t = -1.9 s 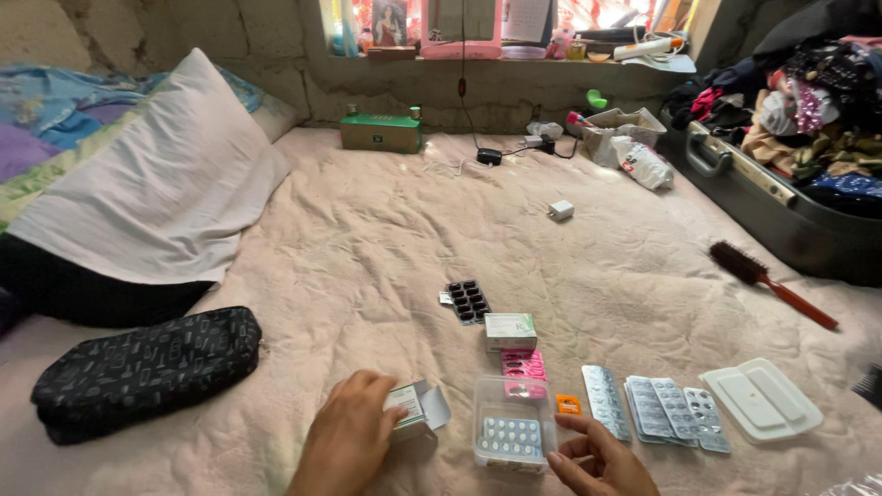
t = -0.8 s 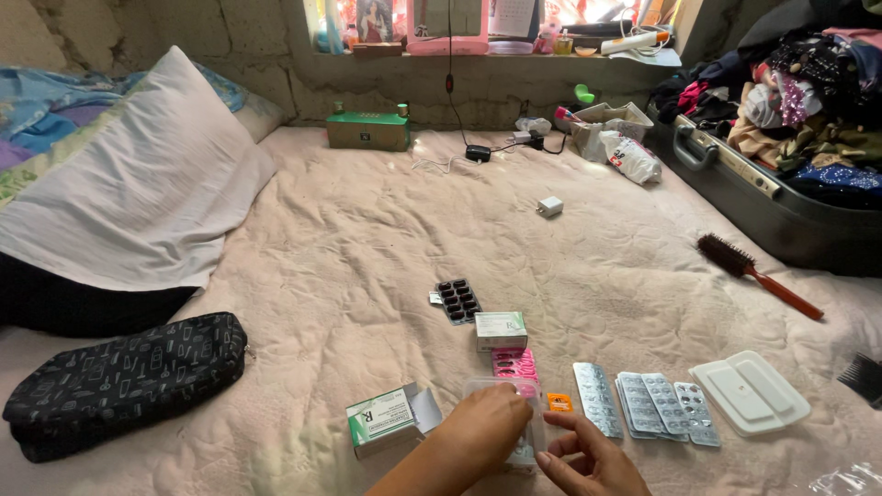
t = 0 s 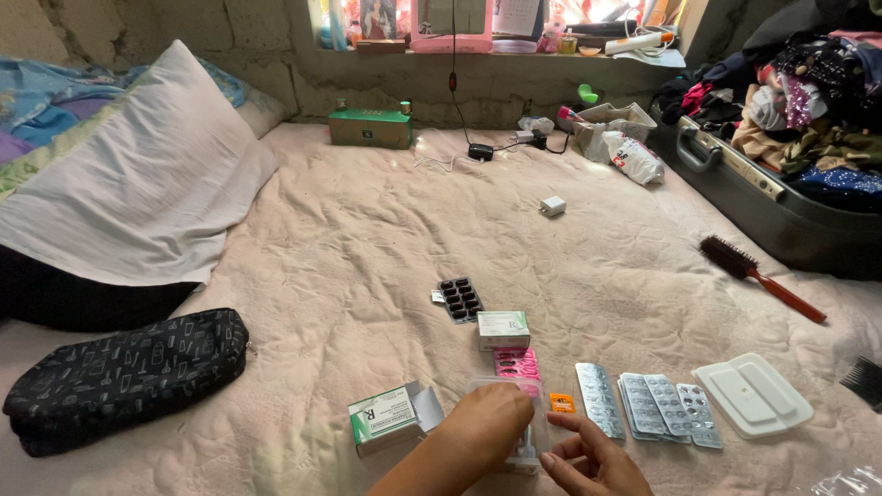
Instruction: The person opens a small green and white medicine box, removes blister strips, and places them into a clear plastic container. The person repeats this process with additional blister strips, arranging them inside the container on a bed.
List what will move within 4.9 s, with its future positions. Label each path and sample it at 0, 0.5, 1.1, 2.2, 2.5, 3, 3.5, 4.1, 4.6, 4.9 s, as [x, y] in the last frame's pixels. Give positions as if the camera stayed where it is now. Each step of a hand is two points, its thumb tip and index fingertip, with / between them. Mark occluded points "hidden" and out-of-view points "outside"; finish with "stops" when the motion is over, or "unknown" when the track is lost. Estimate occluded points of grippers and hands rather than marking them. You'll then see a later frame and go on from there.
green and white medicine box: [386, 417] [386, 417] [386, 417] [393, 412] [385, 429] [401, 466] [450, 475] [466, 493] [472, 489] [452, 478]
silver blister strip of white pills: [525, 444] [515, 437] [519, 450] [494, 443] stops
left hand: [513, 432]/[514, 431] [502, 416]/[523, 407] [505, 432]/[506, 434] [409, 447]/[384, 367] [383, 464]/[364, 399] outside/[381, 427] [422, 493]/[419, 480] [438, 493]/[431, 479] outside/[443, 487] [433, 487]/[424, 460]
right hand: [544, 456]/[550, 418] [543, 457]/[549, 419] [543, 458]/[550, 421] [546, 451]/[555, 415] [541, 461]/[544, 448] outside/[463, 481] [496, 492]/[490, 474] [504, 491]/[499, 477] [511, 489]/[508, 479] [521, 473]/[525, 472]

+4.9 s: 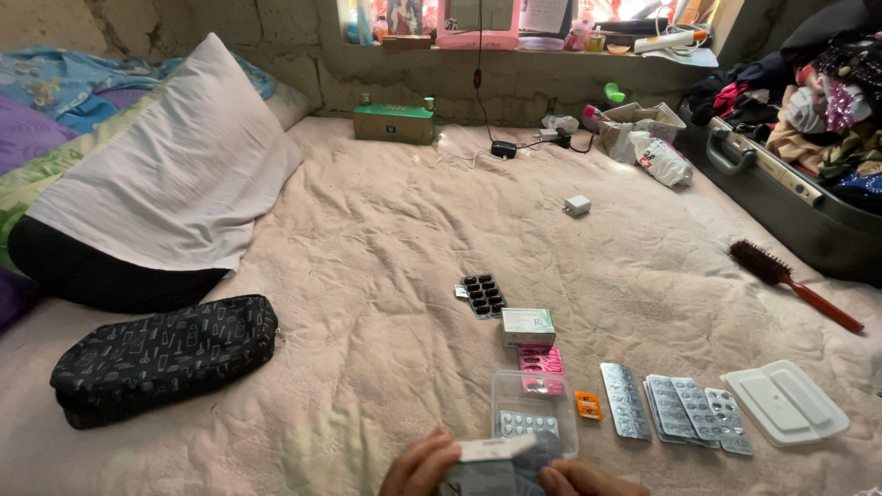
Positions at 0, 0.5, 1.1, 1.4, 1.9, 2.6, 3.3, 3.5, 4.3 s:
green and white medicine box: [480, 466] [397, 422] [383, 403] stops
silver blister strip of white pills: [537, 466] [560, 433] [547, 424] [558, 411] [558, 387] [555, 405] [553, 433] stops
left hand: [461, 473]/[453, 446] [390, 464]/[365, 401] [536, 436]/[538, 382] [538, 415]/[555, 387] [562, 409]/[546, 383] [524, 406]/[533, 397] [526, 417]/[531, 412] [527, 417]/[531, 415] [532, 421]/[536, 419]
right hand: [546, 466]/[550, 465] [597, 431]/[591, 436] [582, 417]/[570, 427] [584, 421]/[573, 390] [594, 397]/[586, 370] [584, 453]/[587, 416] [573, 457]/[571, 435] stops

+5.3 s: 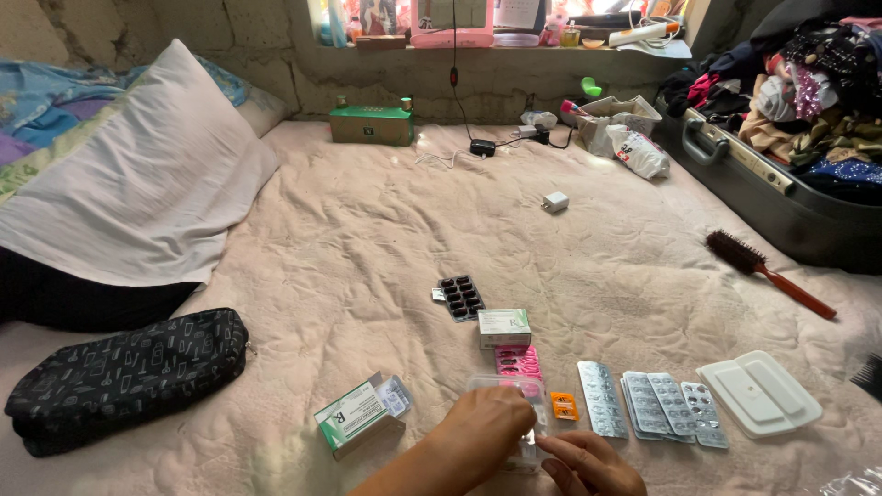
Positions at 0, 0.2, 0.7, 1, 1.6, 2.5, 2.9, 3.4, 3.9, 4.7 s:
green and white medicine box: [353, 417] [353, 417] [352, 430] [357, 458] [399, 493] [388, 483] [396, 484] [396, 472] [340, 423] [340, 423]
silver blister strip of white pills: [529, 435] [525, 432] [500, 421] stops
silver blister strip of white pills: hidden hidden hidden hidden hidden [452, 469] [463, 471] [470, 463] [526, 393] [524, 406]
left hand: [514, 439]/[517, 433] [520, 432]/[525, 422] [353, 464]/[348, 395] [370, 495]/[368, 424] [394, 494]/[405, 455] [388, 495]/[399, 439] [397, 491]/[409, 443] [396, 492]/[406, 431] [392, 430]/[372, 355] [498, 408]/[497, 401]
right hand: [545, 465]/[543, 438] [546, 464]/[543, 439] [559, 459]/[556, 432] [520, 482]/[522, 463] outside/[440, 482] [485, 481]/[481, 456] [492, 478]/[489, 455] [503, 473]/[504, 445] [556, 394]/[553, 386] [578, 393]/[573, 380]

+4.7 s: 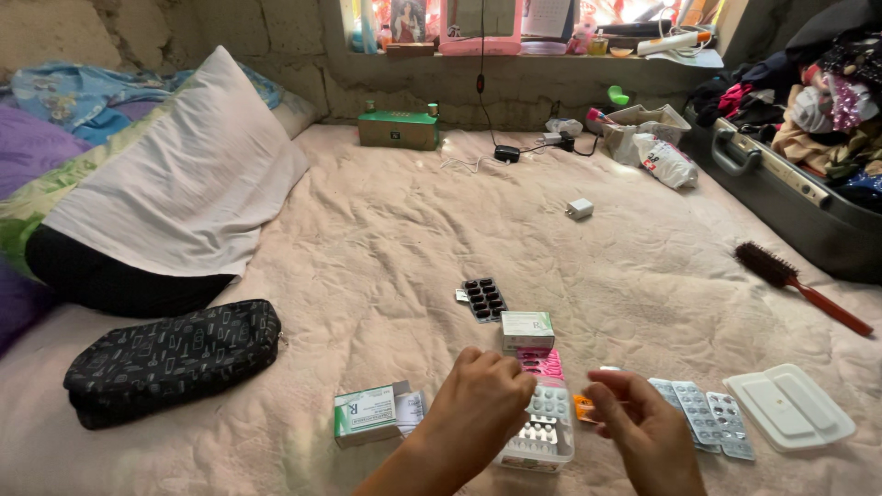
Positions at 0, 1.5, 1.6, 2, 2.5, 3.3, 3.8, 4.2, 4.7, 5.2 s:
green and white medicine box: [368, 415] [368, 415] [368, 415] [368, 415] [368, 415] [368, 415] [368, 415] [368, 415] [342, 403] [333, 407]
green and white medicine box: [526, 329] [526, 329] [526, 329] [526, 329] [526, 329] [524, 326] [544, 437] [581, 495] outside [615, 484]
silver blister strip of white pills: [546, 402] [545, 424] [545, 424] [548, 420] [550, 421] [524, 407] stops
left hand: [519, 405]/[518, 398] [516, 418]/[519, 414] [514, 418]/[519, 412] [520, 410]/[522, 409] [523, 411]/[523, 414] [514, 335]/[521, 303] [511, 481]/[522, 415] [457, 481]/[434, 412] [352, 434]/[321, 378] [556, 491]/[555, 461]
right hand: [598, 394]/[592, 382] [561, 464]/[562, 445] [561, 465]/[563, 447] [560, 465]/[560, 447] [561, 463]/[559, 449] [565, 468]/[568, 437] [619, 466]/[622, 427] [598, 485]/[590, 455] [608, 487]/[604, 451] [683, 492]/[630, 447]

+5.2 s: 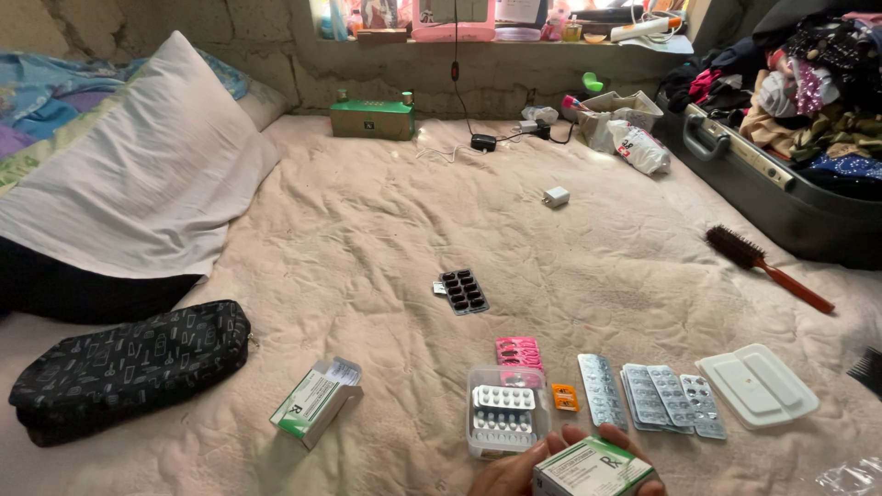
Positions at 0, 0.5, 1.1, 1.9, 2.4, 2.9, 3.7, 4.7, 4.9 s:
green and white medicine box: [593, 471] [526, 476] [536, 494] [502, 479] [502, 427] [512, 396] [484, 391] [464, 388] [470, 394]
left hand: [536, 481]/[534, 452] [503, 480]/[506, 436] [531, 473]/[545, 464] [480, 481]/[485, 432] [443, 375]/[500, 407] [490, 352]/[504, 424] [467, 352]/[469, 358] [427, 352]/[457, 373] [437, 358]/[460, 378]
right hand: [657, 476]/[606, 434] [572, 472]/[554, 446] [546, 488]/[540, 457] [551, 494]/[554, 465] [541, 457]/[539, 405] [543, 407]/[540, 367] [561, 410]/[535, 367] [511, 458]/[502, 438] [535, 432]/[527, 414]

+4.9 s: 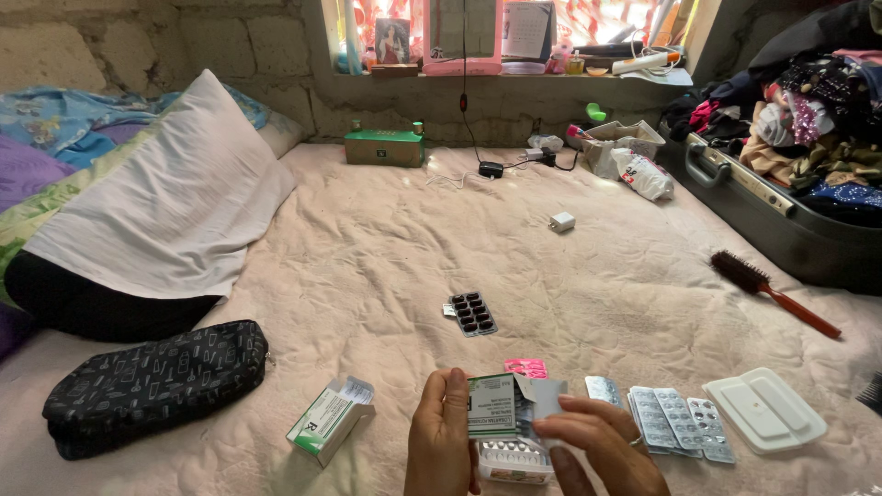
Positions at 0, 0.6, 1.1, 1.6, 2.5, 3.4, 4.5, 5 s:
green and white medicine box: [488, 406] [507, 436] [513, 451] [515, 442] [505, 441] [417, 396] [420, 402] [420, 403]
silver blister strip of white pills: hidden hidden hidden hidden [555, 434] [516, 423] [503, 443] [504, 447]
left hand: [456, 371]/[478, 391] [477, 389]/[491, 404] [490, 406]/[494, 421] [494, 413]/[498, 418] [473, 406]/[479, 410] [385, 388]/[402, 386] [392, 391]/[403, 389] [392, 394]/[402, 390]
right hand: [552, 444]/[544, 427] [566, 435]/[560, 407] [554, 457]/[556, 435] [555, 448]/[556, 416] [554, 451]/[561, 415] [525, 425]/[531, 407] [519, 450]/[510, 435] [519, 452]/[499, 435]

